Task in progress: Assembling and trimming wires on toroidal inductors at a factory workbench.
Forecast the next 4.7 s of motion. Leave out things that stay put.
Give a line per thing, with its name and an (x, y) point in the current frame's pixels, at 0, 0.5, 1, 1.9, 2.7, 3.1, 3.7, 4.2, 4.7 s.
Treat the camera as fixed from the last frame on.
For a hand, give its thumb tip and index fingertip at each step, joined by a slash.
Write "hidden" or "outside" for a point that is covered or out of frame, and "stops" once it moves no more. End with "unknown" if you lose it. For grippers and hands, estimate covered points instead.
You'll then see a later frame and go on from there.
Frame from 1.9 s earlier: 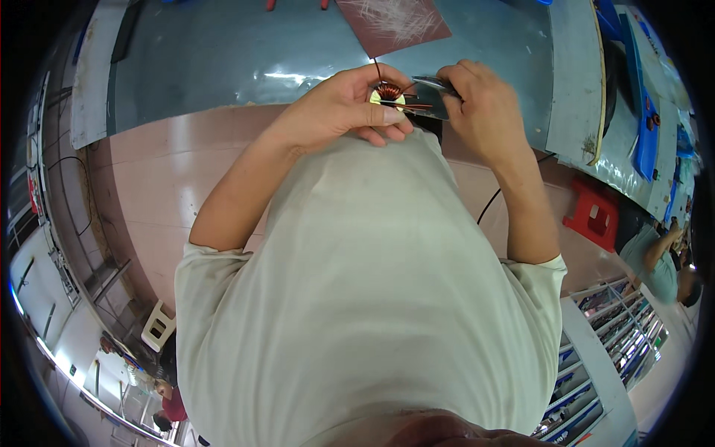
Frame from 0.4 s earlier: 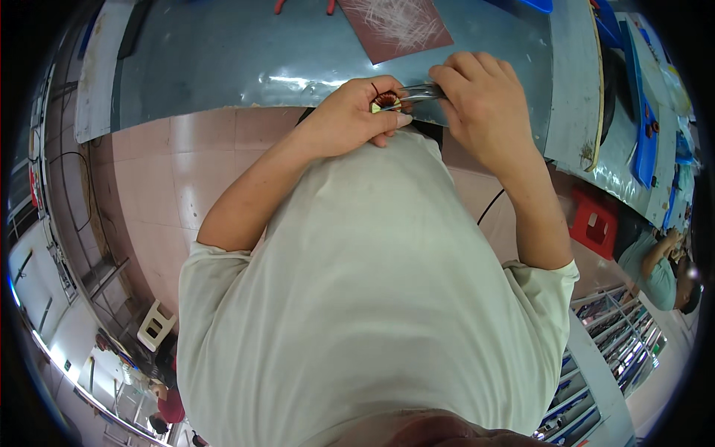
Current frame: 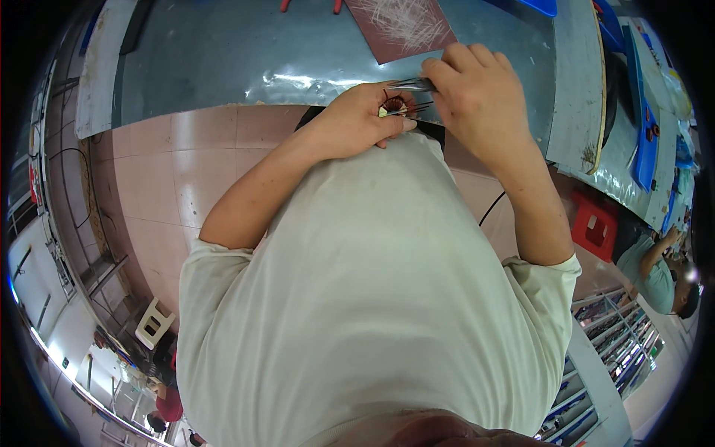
copper-wound toroidal inductor: (392, 108) (385, 96) (392, 100) (392, 105) (387, 99) (381, 98) (377, 91) (385, 86) (391, 90)
needle-nose pliers with worn handles: (427, 85) (429, 83) (460, 93) (461, 103) (454, 89) (450, 85) (436, 84) (447, 91) (450, 98)
left hand: (414, 127)/(407, 120) (408, 107)/(406, 102) (413, 114)/(412, 104) (413, 110)/(412, 109) (404, 84)/(407, 98) (400, 88)/(402, 101) (400, 91)/(401, 100) (399, 93)/(412, 83) (411, 96)/(416, 91)
right hand: (441, 88)/(438, 79) (447, 86)/(438, 72) (463, 98)/(463, 87) (466, 109)/(467, 102) (451, 94)/(444, 80) (446, 90)/(441, 75) (432, 87)/(424, 75) (440, 90)/(434, 80) (442, 100)/(441, 92)

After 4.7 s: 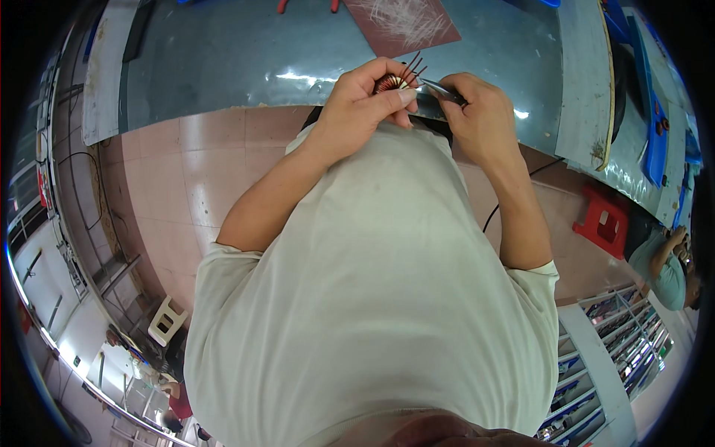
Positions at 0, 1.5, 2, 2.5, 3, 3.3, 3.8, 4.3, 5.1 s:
copper-wound toroidal inductor: (390, 88) (373, 91) (388, 97) (384, 76) (387, 84) (382, 89) (384, 102) (380, 105) (384, 86)
needle-nose pliers with worn handles: (452, 94) (453, 73) (443, 81) (436, 74) (449, 113) (445, 116) (437, 119) (432, 119) (440, 92)
left hand: (410, 94)/(416, 89) (372, 68)/(394, 59) (385, 62)/(429, 71) (398, 83)/(386, 47) (396, 81)/(402, 70) (401, 88)/(406, 84) (401, 105)/(405, 101) (404, 108)/(405, 107) (411, 85)/(406, 88)
right hand: (444, 97)/(443, 89) (426, 75)/(424, 75) (424, 77)/(408, 72) (417, 68)/(404, 74) (440, 108)/(419, 110) (430, 118)/(432, 127) (420, 124)/(425, 130) (413, 130)/(423, 141) (436, 102)/(448, 101)

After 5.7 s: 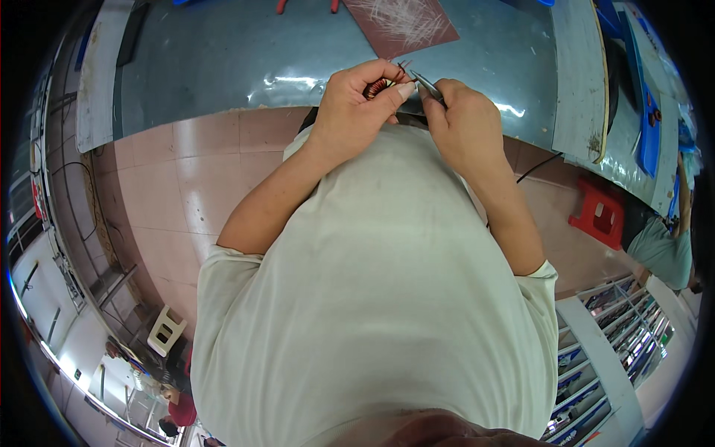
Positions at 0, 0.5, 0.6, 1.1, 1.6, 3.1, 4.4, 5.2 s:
copper-wound toroidal inductor: (381, 91) (385, 89) (384, 89) (388, 95) (392, 102) (394, 86) (392, 108) (396, 109)
needle-nose pliers with worn handles: (437, 95) (443, 85) (440, 91) (435, 93) (436, 93) (453, 94) (446, 117) (443, 115)
left hand: (408, 88)/(410, 84) (410, 91)/(414, 83) (407, 92)/(412, 83) (413, 105)/(412, 90) (408, 118)/(408, 102) (406, 94)/(409, 86) (415, 111)/(415, 106) (410, 107)/(413, 101)
right hand: (428, 105)/(437, 108) (434, 90)/(441, 94) (431, 93)/(438, 96) (427, 97)/(439, 108) (430, 98)/(443, 107) (437, 99)/(450, 110) (437, 123)/(447, 131) (431, 121)/(443, 131)

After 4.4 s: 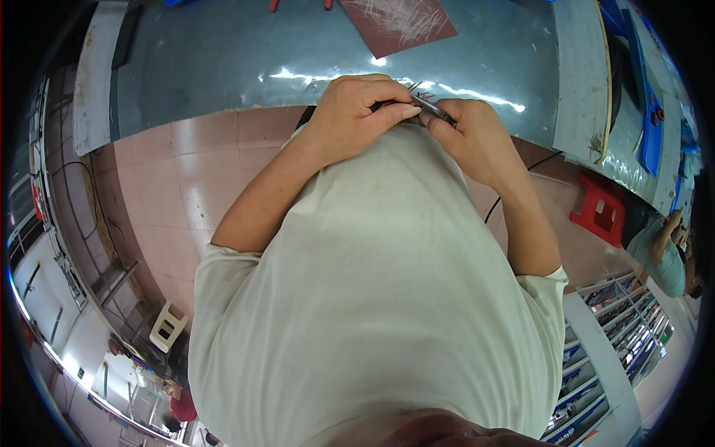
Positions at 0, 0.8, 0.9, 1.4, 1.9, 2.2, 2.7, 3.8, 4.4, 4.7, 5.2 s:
copper-wound toroidal inductor: (387, 107) (391, 108) (391, 110) (399, 93) (424, 33) (408, 43) (420, 79) (415, 81) (412, 83) (410, 86) (409, 71)
needle-nose pliers with worn handles: (442, 115) (439, 114) (438, 115) (449, 83) (511, 23) (505, 52) (474, 74) (466, 73) (461, 78) (461, 79) (501, 70)
left hand: (410, 111)/(411, 105) (406, 106)/(409, 100) (405, 107)/(408, 101) (417, 82)/(412, 87) (449, 31)/(455, 29) (440, 34)/(437, 46) (456, 66)/(447, 87) (445, 66)/(441, 89) (441, 66)/(437, 90) (436, 72)/(430, 92) (430, 85)/(423, 72)
right hand: (433, 122)/(444, 130) (427, 120)/(439, 130) (427, 123)/(438, 133) (447, 91)/(459, 92) (501, 27)/(505, 25) (498, 54)/(496, 43) (470, 77)/(460, 62) (460, 75)/(457, 63) (452, 80)/(451, 68) (453, 78)/(452, 66) (474, 60)/(473, 58)

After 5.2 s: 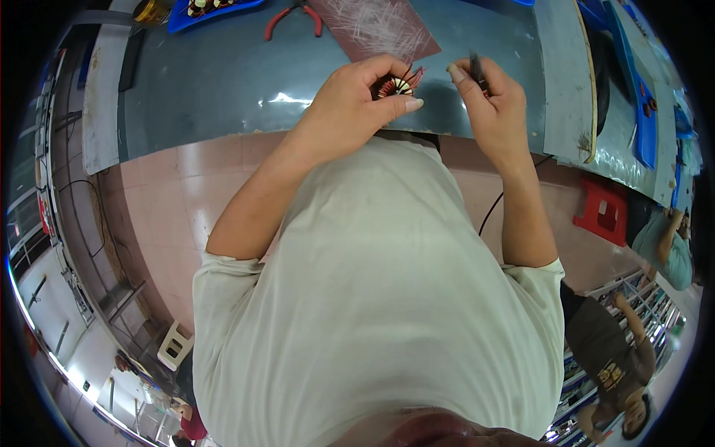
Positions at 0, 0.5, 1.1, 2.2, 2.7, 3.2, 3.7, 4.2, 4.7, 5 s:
copper-wound toroidal inductor: (393, 91) (391, 99) (396, 109) hidden (379, 93) (390, 67) (380, 79) (381, 60) (396, 38) (398, 52)
needle-nose pliers with worn handles: (480, 80) (443, 97) (456, 99) (456, 88) (470, 81) (425, 83) (414, 70) (410, 66) (429, 42) (428, 56)
left hand: (414, 102)/(407, 90) (413, 107)/(410, 96) (415, 116)/(412, 107) (412, 144)/(405, 137) (404, 91)/(402, 91) (392, 58)/(406, 42) (373, 52)/(395, 56) (374, 54)/(385, 58) (383, 11)/(383, 2) (386, 31)/(390, 18)
right hand: (454, 74)/(454, 72) (442, 102)/(439, 90) (444, 102)/(451, 100) (464, 84)/(469, 79) (455, 79)/(455, 74) (391, 93)/(390, 75) (383, 78)/(372, 64) (380, 66)/(372, 56) (399, 41)/(389, 31) (397, 52)/(389, 41)

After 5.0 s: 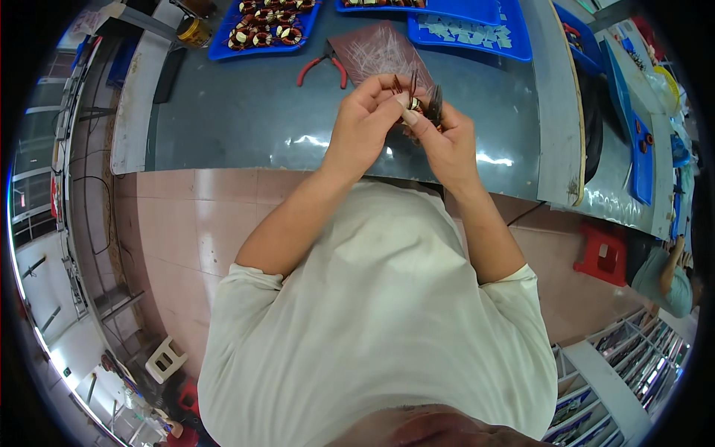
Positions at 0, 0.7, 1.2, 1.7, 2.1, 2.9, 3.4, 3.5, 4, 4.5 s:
copper-wound toroidal inductor: (410, 111) (400, 125) (398, 118) (398, 138) (399, 151) (399, 151) (385, 97) (386, 98) (400, 132) (397, 136)
needle-nose pliers with worn handles: (435, 115) (446, 126) (447, 122) (450, 131) (442, 140) (439, 137) (478, 120) (474, 127) stops
left hand: (402, 93)/(406, 80) (407, 124)/(410, 109) (407, 110)/(410, 99) (410, 146)/(410, 127) (411, 161)/(412, 143) (410, 162)/(410, 145) (397, 105)/(397, 80) (398, 105)/(399, 82) (412, 144)/(430, 114) (400, 131)/(413, 118)
right hand: (409, 111)/(403, 100) (419, 122)/(418, 120) (424, 107)/(419, 111) (432, 122)/(426, 121) (416, 139)/(414, 133) (416, 135)/(415, 135) (465, 118)/(479, 107) (455, 121)/(477, 104) (401, 149)/(398, 127) (393, 147)/(389, 134)

